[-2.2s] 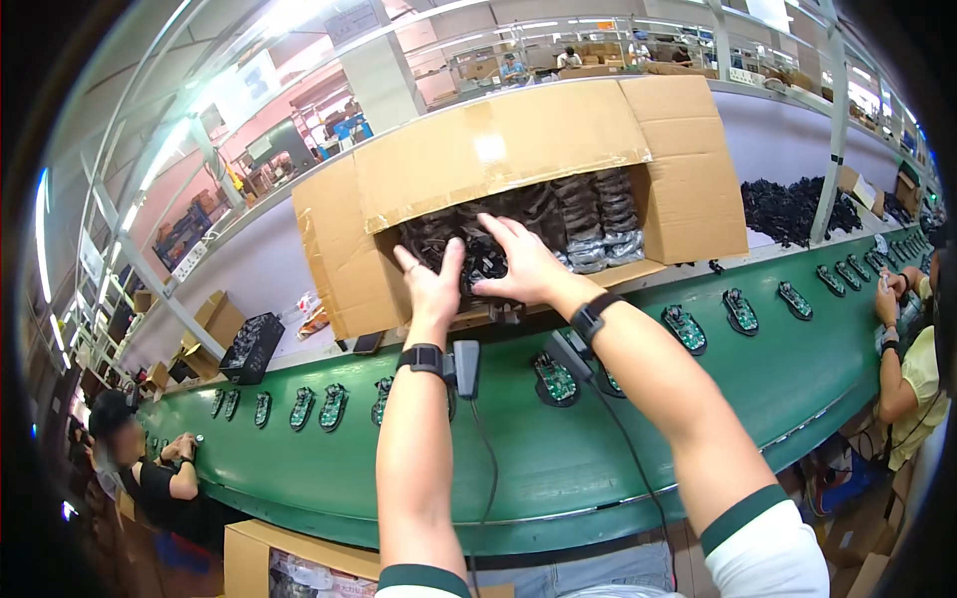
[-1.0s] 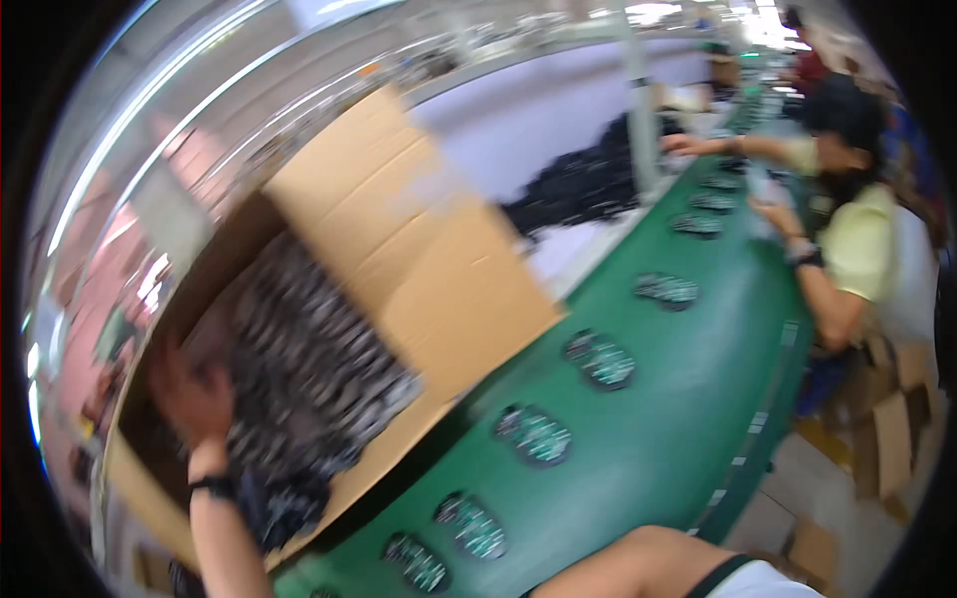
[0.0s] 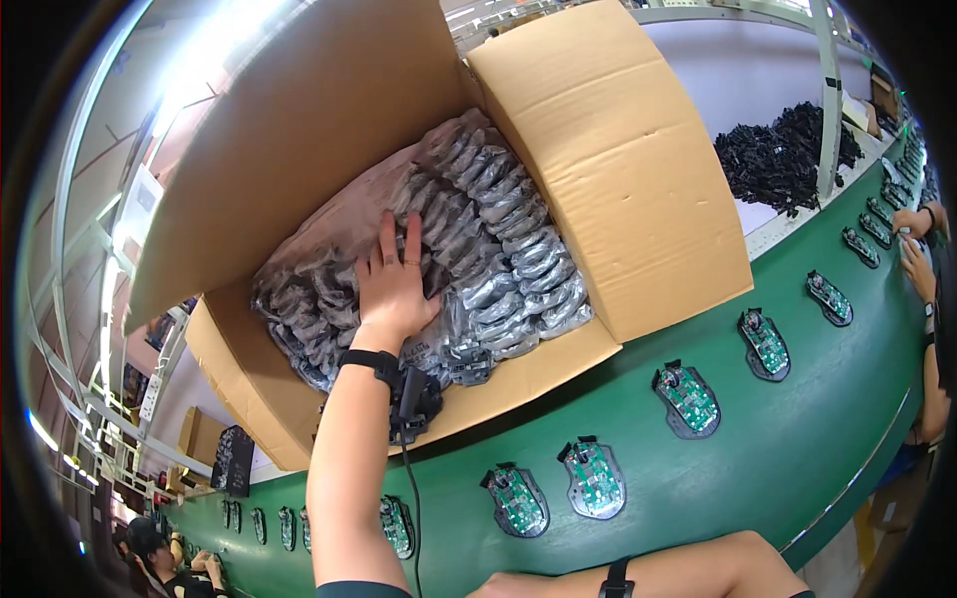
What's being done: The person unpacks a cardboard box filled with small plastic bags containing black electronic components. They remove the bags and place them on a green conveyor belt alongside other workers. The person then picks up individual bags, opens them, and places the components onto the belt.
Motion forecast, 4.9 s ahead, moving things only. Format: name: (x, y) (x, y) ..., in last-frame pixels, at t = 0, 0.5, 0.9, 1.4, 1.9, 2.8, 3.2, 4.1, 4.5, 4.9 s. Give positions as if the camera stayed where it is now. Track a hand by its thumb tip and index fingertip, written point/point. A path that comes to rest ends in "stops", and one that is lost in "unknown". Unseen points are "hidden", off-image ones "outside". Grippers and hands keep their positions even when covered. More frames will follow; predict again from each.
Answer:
bunch of bagged components: (407, 277) (408, 294) (409, 314) (360, 596) (310, 596) stops
bunch of bagged components: hidden hidden hidden hidden hidden hidden hidden (373, 307) (387, 425) (425, 579)
left hand: (431, 297)/(410, 215) (411, 284)/(409, 242) (418, 330)/(430, 292) outside/(342, 571) (313, 573)/(281, 547) (413, 353)/(422, 302) (423, 341)/(418, 305) (388, 322)/(382, 291) (367, 323)/(376, 296) (425, 582)/(438, 582)

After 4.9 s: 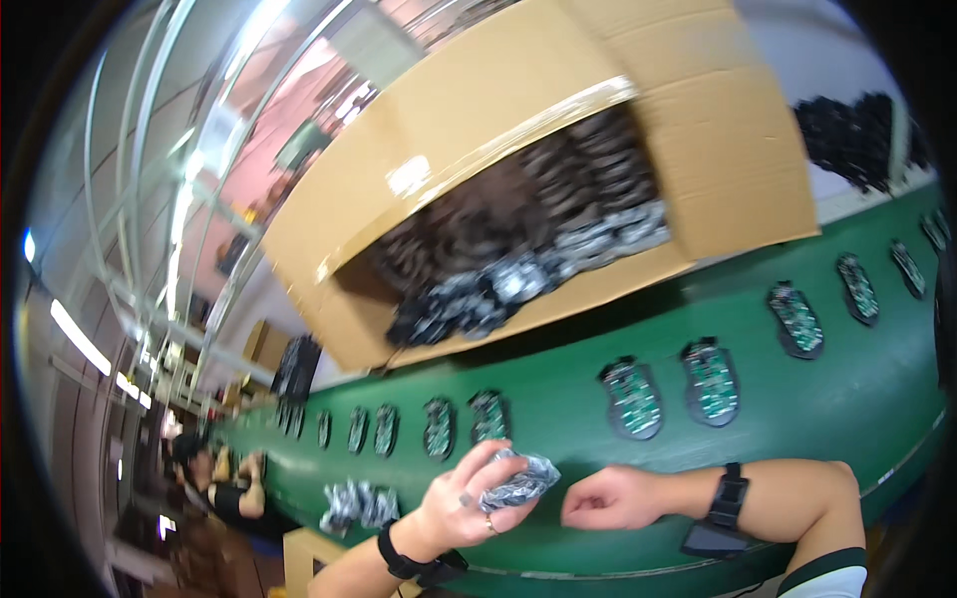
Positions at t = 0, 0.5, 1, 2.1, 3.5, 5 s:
bunch of bagged components: (516, 481) (404, 501) hidden hidden hidden hidden
clear bag of black components: hidden hidden (484, 510) (527, 470) (486, 503) (476, 501)
left hand: (512, 486)/(531, 485) (414, 494)/(400, 475) (461, 492)/(476, 491) (486, 498)/(489, 489) (456, 507)/(451, 498) (455, 518)/(442, 514)
right hand: (572, 522)/(571, 522) (608, 479)/(608, 483) (523, 502)/(520, 474) (565, 454)/(563, 436) (539, 508)/(538, 507) (523, 503)/(511, 498)

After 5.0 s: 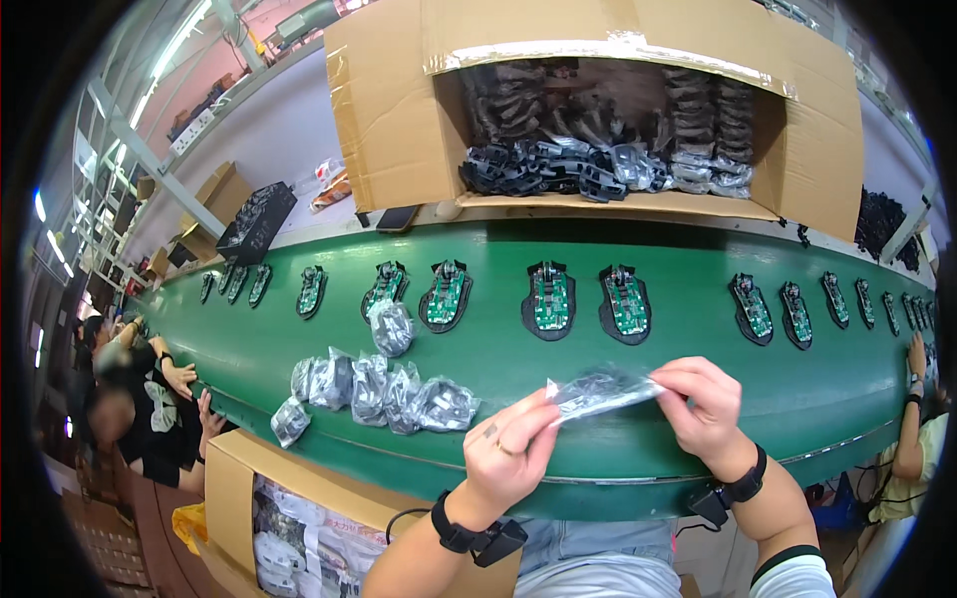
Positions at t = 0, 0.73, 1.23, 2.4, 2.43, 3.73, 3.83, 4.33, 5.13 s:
clear bag of black components: (603, 392) (625, 444) (618, 475) (631, 446) (630, 445) hidden hidden hidden hidden
clear bag of black components: (444, 404) (404, 394) (560, 471) (558, 408) (557, 406) (544, 454) (557, 483) (562, 480) (572, 448)
clear bag of black components: (402, 398) (402, 398) (402, 398) (402, 398) (402, 398) (402, 398) (402, 398) (412, 374) (514, 431)
left hand: (554, 420)/(555, 411) (484, 402)/(468, 380) (538, 436)/(561, 411) (528, 409)/(529, 397) (522, 407)/(523, 395) (550, 459)/(555, 453) (553, 469)/(558, 462) (439, 399)/(425, 380) (509, 433)/(513, 401)
right hand: (659, 394)/(657, 385) (631, 443)/(632, 441) (596, 461)/(596, 447) (627, 406)/(624, 405) (621, 405)/(619, 402) (579, 458)/(605, 443) (574, 461)/(591, 453) (565, 481)/(580, 466) (588, 421)/(558, 398)

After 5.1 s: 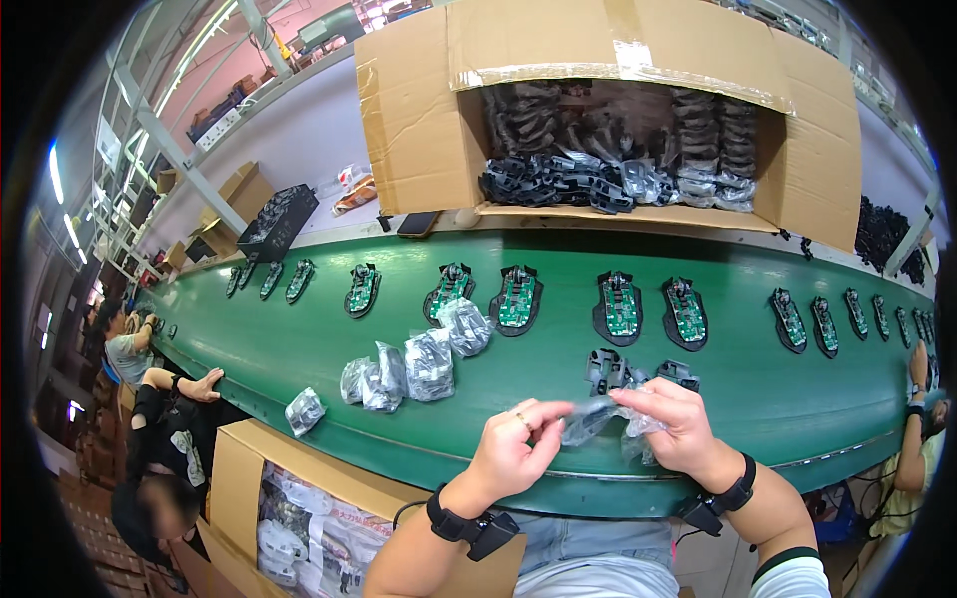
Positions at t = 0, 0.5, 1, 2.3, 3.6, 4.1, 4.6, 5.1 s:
clear bag of black components: (643, 434) (629, 439) (637, 435) (682, 437) hidden hidden hidden hidden
clear bag of black components: (589, 420) (595, 421) (597, 440) (599, 389) (582, 495) (607, 440) (576, 493) (606, 455)
clear bag of black components: (429, 365) (429, 365) (429, 365) (429, 365) (380, 351) (532, 429) (507, 425) (528, 480)
left hand: (563, 431)/(568, 399) (585, 456)/(585, 407) (569, 431)/(569, 418) (541, 423)/(546, 412) (450, 345)/(424, 342) (530, 418)/(547, 386) (483, 386)/(500, 366) (520, 454)/(536, 432)
right hand: (637, 418)/(613, 395) (617, 443)/(602, 424) (638, 425)/(612, 390) (658, 406)/(656, 393) (563, 513)/(568, 491) (576, 450)/(577, 404) (579, 488)/(565, 481) (589, 456)/(576, 435)

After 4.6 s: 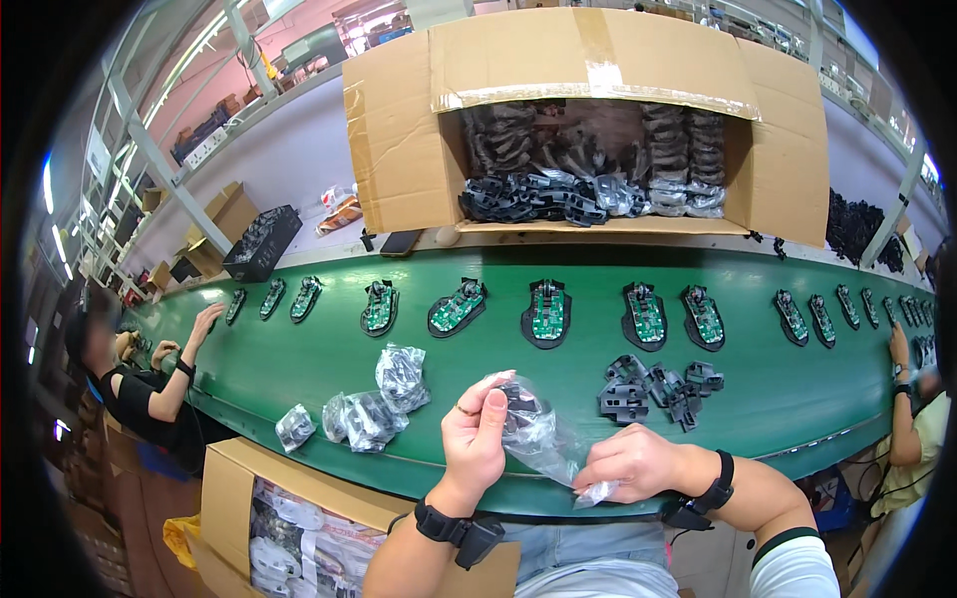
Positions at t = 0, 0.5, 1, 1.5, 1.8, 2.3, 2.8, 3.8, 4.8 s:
clear bag of black components: (595, 492) (621, 454) (618, 443) (632, 433) (645, 419) hidden hidden hidden hidden
clear bag of black components: (535, 429) (559, 480) (554, 477) (567, 436) (581, 405) (617, 461) (602, 475) (596, 467) (602, 475)
clear bag of black components: (399, 369) (399, 369) (399, 369) (399, 369) (399, 369) (399, 369) (476, 371) (569, 436) (529, 411)
left hand: (498, 397)/(512, 377) (542, 459)/(556, 435) (524, 456)/(542, 437) (530, 423)/(539, 408) (521, 423)/(532, 409) (479, 387)/(441, 343) (487, 391)/(470, 350) (562, 450)/(563, 431) (463, 405)/(454, 398)
right hand: (594, 489)/(581, 483) (603, 456)/(590, 437) (596, 453)/(582, 431) (607, 429)/(607, 414) (625, 404)/(630, 390) (626, 448)/(623, 424) (601, 473)/(592, 441) (603, 466)/(588, 433) (603, 473)/(595, 454)

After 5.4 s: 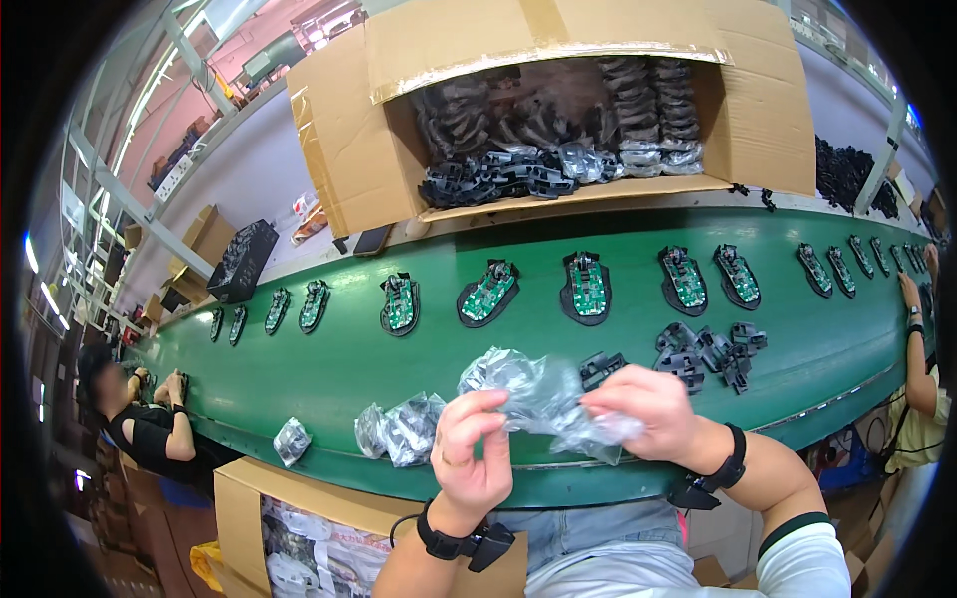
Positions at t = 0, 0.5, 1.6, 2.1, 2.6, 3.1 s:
clear bag of black components: (598, 434) (665, 402) hidden hidden hidden hidden
clear bag of black components: (538, 395) (579, 407) (591, 431) (575, 458) (605, 429) (609, 425)
clear bag of black components: (490, 375) (490, 375) (573, 451) (542, 451) (574, 461) (565, 423)
left hand: (500, 420)/(492, 416) (508, 421)/(496, 403) (549, 416)/(563, 395) (515, 404)/(534, 411) (541, 451)/(548, 392) (522, 425)/(526, 416)
right hand: (601, 418)/(590, 397) (637, 380)/(640, 374) (587, 426)/(583, 390) (573, 464)/(554, 423) (587, 429)/(587, 418) (596, 410)/(591, 397)

